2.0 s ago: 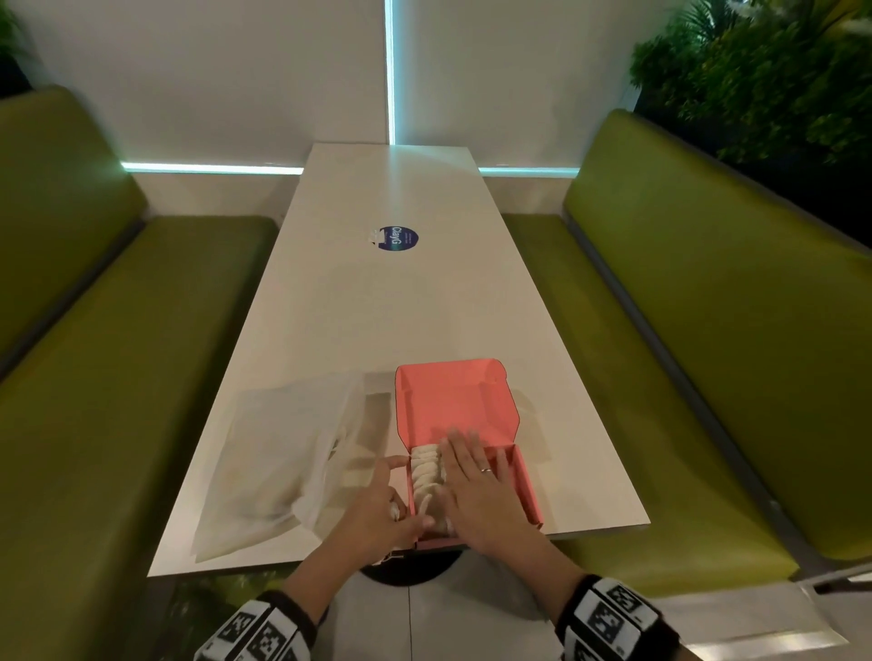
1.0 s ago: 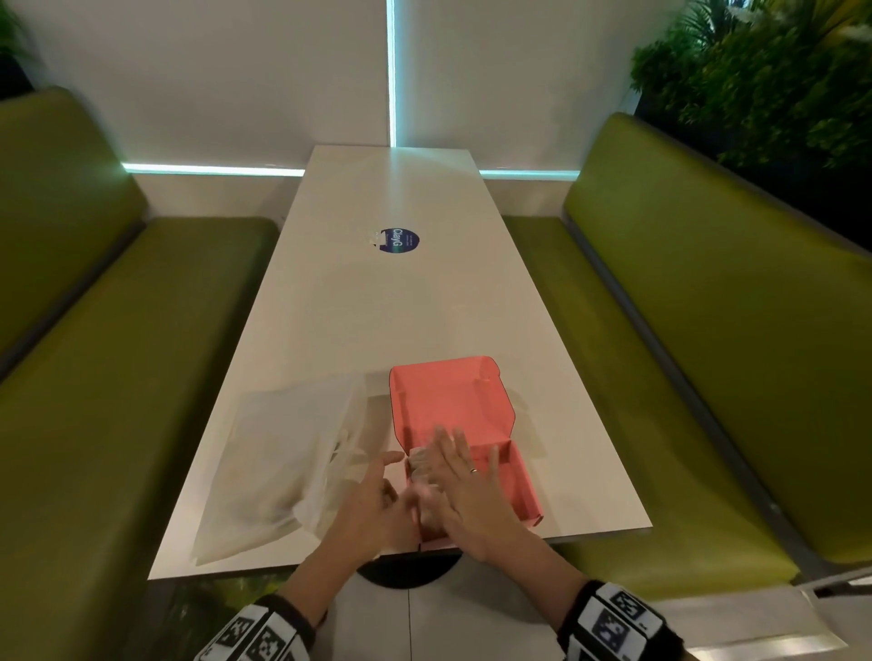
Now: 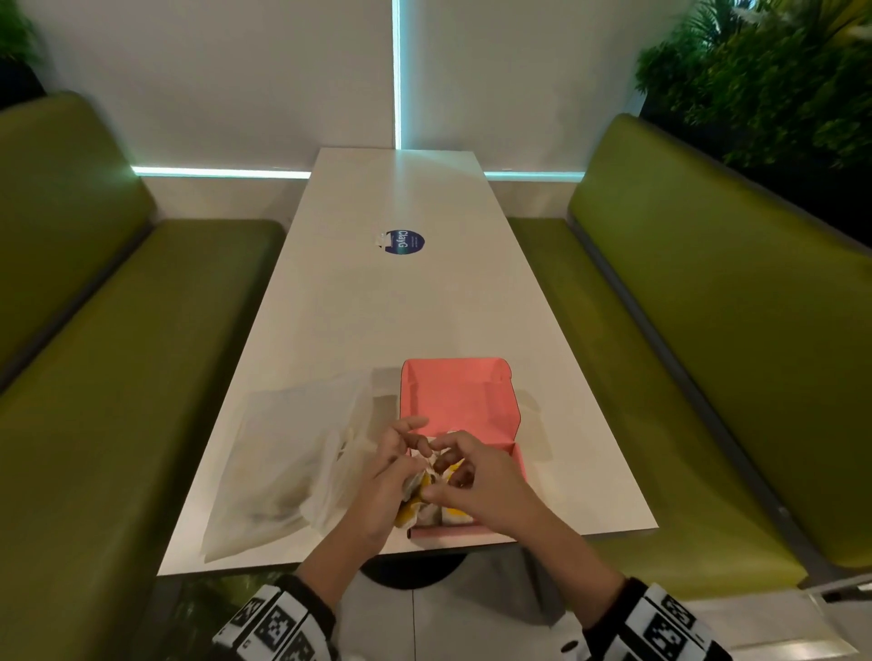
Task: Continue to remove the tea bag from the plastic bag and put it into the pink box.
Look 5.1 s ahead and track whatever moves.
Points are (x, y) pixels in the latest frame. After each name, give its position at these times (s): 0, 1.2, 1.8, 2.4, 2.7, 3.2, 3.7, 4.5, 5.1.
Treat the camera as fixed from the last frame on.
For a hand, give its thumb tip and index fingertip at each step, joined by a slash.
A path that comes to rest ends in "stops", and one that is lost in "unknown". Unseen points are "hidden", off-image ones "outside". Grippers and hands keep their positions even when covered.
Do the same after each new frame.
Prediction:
small bunch of tea bags: (413, 496) (400, 519) (400, 502) hidden hidden hidden hidden hidden hidden
tea bag with yellow tag: hidden (437, 446) (460, 442) (448, 461) (454, 470) (450, 456) (444, 446) (440, 450) (448, 445)
left hand: (420, 465)/(431, 425) (435, 480)/(446, 473) (436, 449)/(443, 450) (463, 466)/(460, 477) (466, 457)/(461, 458) (443, 445)/(444, 451) (435, 433)/(439, 431) (435, 433)/(440, 437) (436, 436)/(443, 429)
right hand: (421, 489)/(426, 450) (456, 439)/(452, 443) (484, 444)/(493, 454) (455, 472)/(463, 441) (458, 460)/(465, 447) (462, 455)/(462, 455) (479, 455)/(474, 436) (457, 442)/(452, 446) (467, 452)/(469, 476)

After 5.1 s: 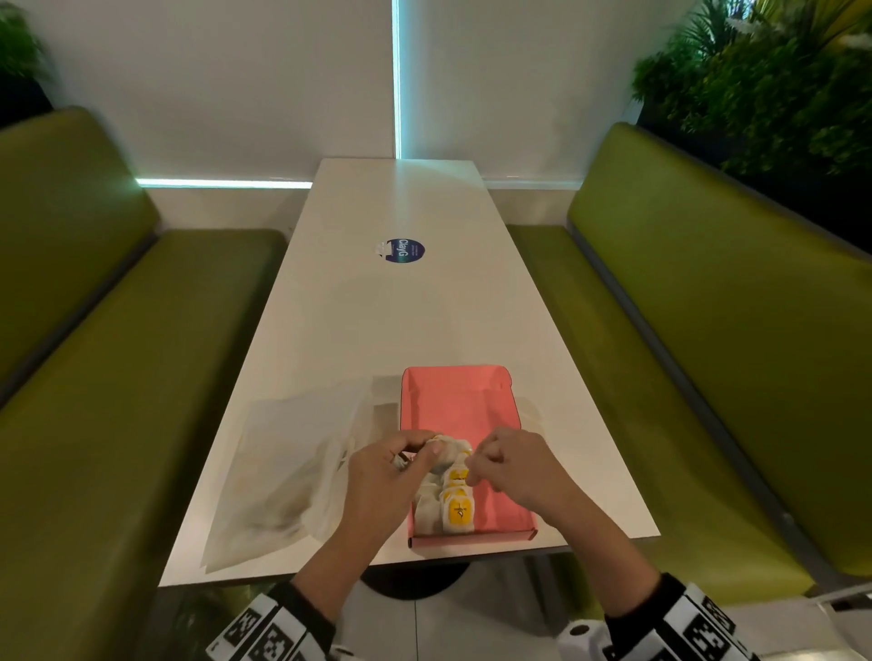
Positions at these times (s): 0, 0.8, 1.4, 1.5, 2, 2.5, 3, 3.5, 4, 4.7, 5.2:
small bunch of tea bags: hidden (401, 460) hidden hidden hidden (417, 513) hidden hidden hidden (402, 496) hidden
tea bag with yellow tag: (448, 454) (444, 442) (434, 443) (434, 443) (440, 436) (459, 457) (463, 457) (489, 467) (484, 462) hidden hidden
left hand: (437, 444)/(443, 437) (433, 436)/(437, 433) (420, 426)/(429, 431) (421, 426)/(432, 432) (440, 438)/(439, 430) (441, 451)/(451, 468) (458, 464)/(463, 472) (418, 505)/(402, 462) (420, 506)/(403, 471) (392, 413)/(421, 437) (436, 464)/(433, 457)
right hand: (468, 460)/(470, 485) (442, 459)/(444, 440) (434, 472)/(442, 461) (434, 462)/(443, 455) (451, 458)/(450, 447) (459, 442)/(465, 440) (469, 443)/(462, 433) (495, 457)/(494, 459) (496, 442)/(489, 445) (434, 454)/(435, 447) (436, 446)/(445, 450)

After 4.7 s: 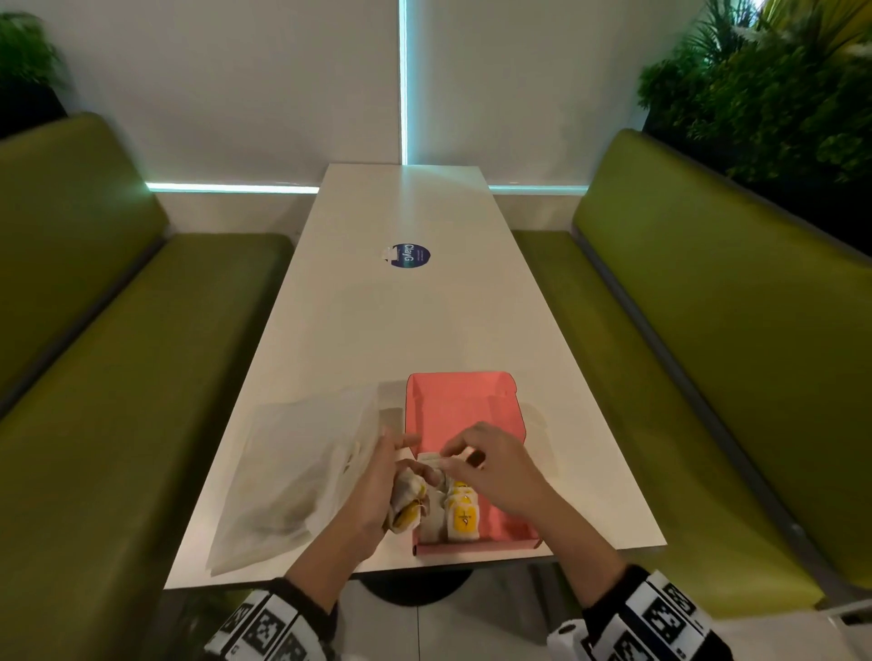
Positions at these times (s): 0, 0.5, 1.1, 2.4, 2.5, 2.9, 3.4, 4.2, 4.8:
tea bag with yellow tag: hidden (432, 456) (458, 469) (428, 443) (422, 437) (428, 430) (413, 425) (439, 427) (462, 463)
left hand: (398, 418)/(426, 442) (442, 470)/(439, 463) (413, 451)/(418, 432) (420, 437)/(430, 434) (415, 432)/(424, 427) (423, 429)/(432, 428) (409, 423)/(417, 417) (428, 430)/(433, 426) (449, 459)/(452, 458)
right hand: (439, 460)/(440, 453) (442, 452)/(451, 456) (457, 472)/(460, 472) (447, 456)/(445, 456) (438, 468)/(438, 471) (426, 453)/(436, 438) (441, 426)/(435, 445) (436, 455)/(441, 438) (455, 455)/(456, 446)

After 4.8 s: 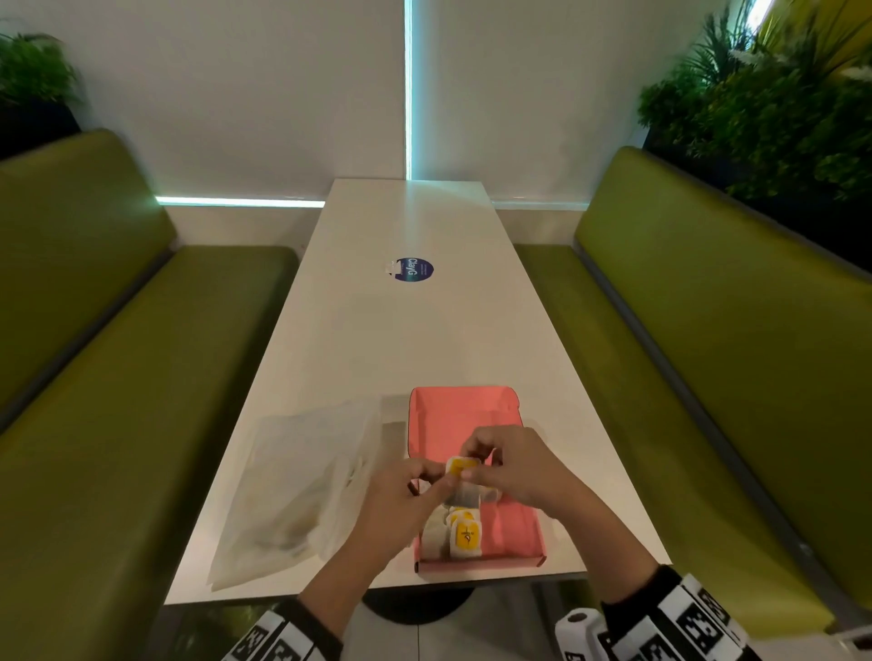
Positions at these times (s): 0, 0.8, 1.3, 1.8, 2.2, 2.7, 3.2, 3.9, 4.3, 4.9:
tea bag with yellow tag: (465, 478) (494, 486) hidden hidden hidden hidden hidden hidden hidden hidden
tea bag with yellow tag: hidden hidden (393, 537) (432, 500) (452, 478) (457, 470) (451, 489) (455, 480) stops
left hand: (451, 474)/(455, 474) (428, 529)/(420, 477) (409, 446)/(416, 460) (423, 452)/(433, 438) (442, 485)/(444, 469) (443, 476)/(449, 457) (447, 483)/(446, 489) (441, 478)/(447, 477) (450, 487)/(458, 480) (452, 478)/(455, 473)
right hand: (457, 470)/(458, 461) (499, 484)/(506, 460) (470, 490)/(467, 493) (435, 488)/(432, 483) (456, 472)/(457, 462) (466, 481)/(468, 480) (457, 482)/(466, 481) (469, 492)/(471, 487) (455, 494)/(459, 488) (458, 500)/(454, 485)

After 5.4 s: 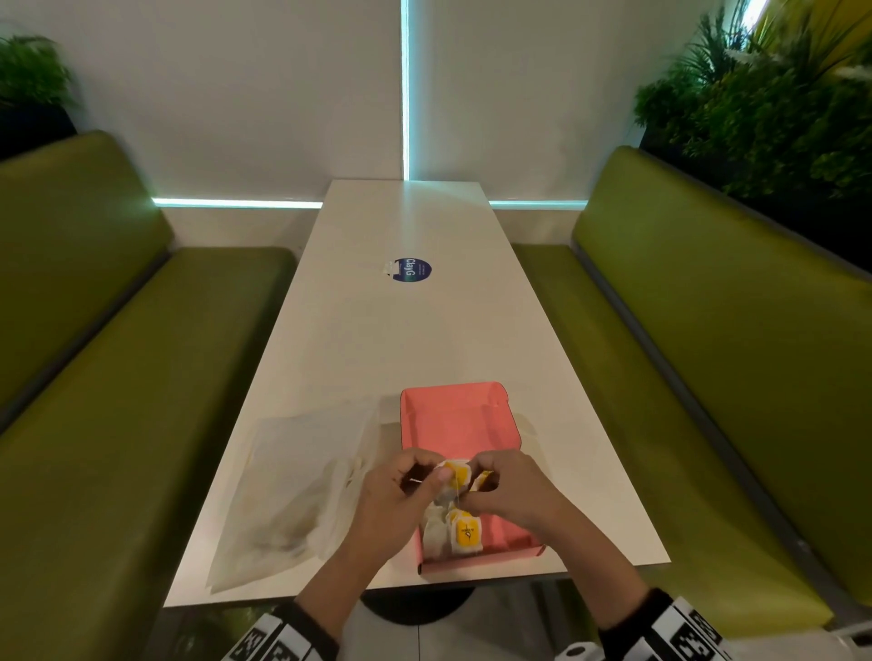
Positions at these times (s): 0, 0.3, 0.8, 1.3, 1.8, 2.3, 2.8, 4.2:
tea bag with yellow tag: (454, 478) (447, 474) (455, 470) (482, 478) (491, 501) (490, 497) (486, 489) (488, 497)
left hand: (444, 469)/(448, 468) (434, 457)/(440, 460) (461, 484)/(457, 477) (455, 497)/(446, 475) (435, 516)/(423, 475) (430, 523)/(400, 477) (429, 524)/(419, 490) (277, 534)/(295, 520)
right hand: (455, 501)/(459, 489) (448, 508)/(455, 498) (453, 478)/(458, 466) (480, 468)/(478, 463) (491, 501)/(491, 500) (503, 483)/(504, 451) (490, 495)/(481, 487) (318, 510)/(317, 508)

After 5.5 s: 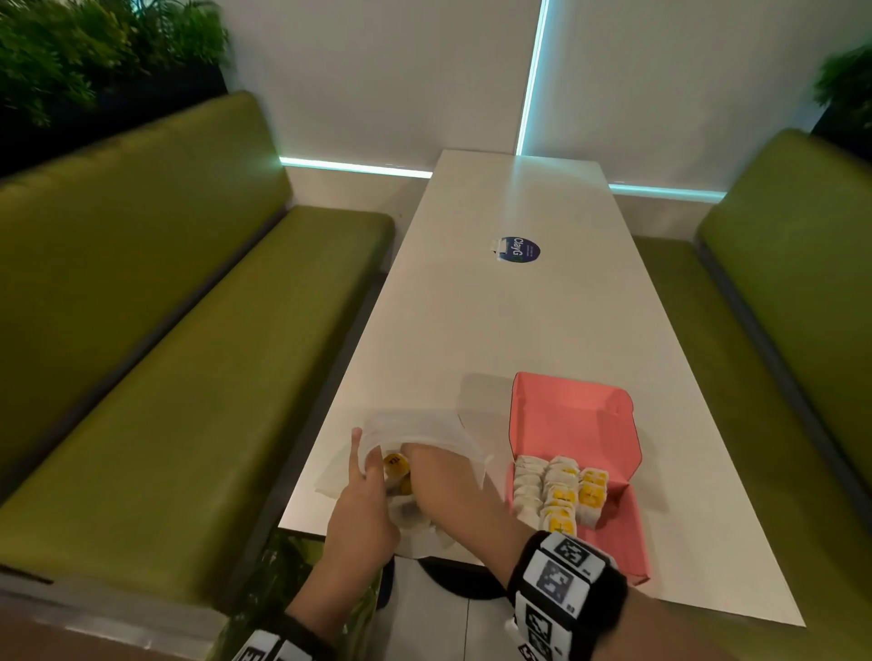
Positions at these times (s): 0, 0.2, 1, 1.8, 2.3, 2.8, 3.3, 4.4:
translucent plastic bag: (403, 461) (403, 461) (443, 458) stops
handful of tea bags: (398, 472) (414, 459) (509, 389) (513, 474) (545, 487) (551, 491) (535, 486) (544, 468)
tea bag with yellow tag: hidden hidden hidden hidden hidden (580, 462) (626, 445) (598, 478)
right hand: (422, 466)/(413, 460) (424, 465)/(416, 457) (497, 372)/(503, 367) (503, 468)/(500, 416) (556, 472)/(561, 445) (577, 452)/(570, 449) (630, 427)/(644, 431) (585, 458)/(594, 462)

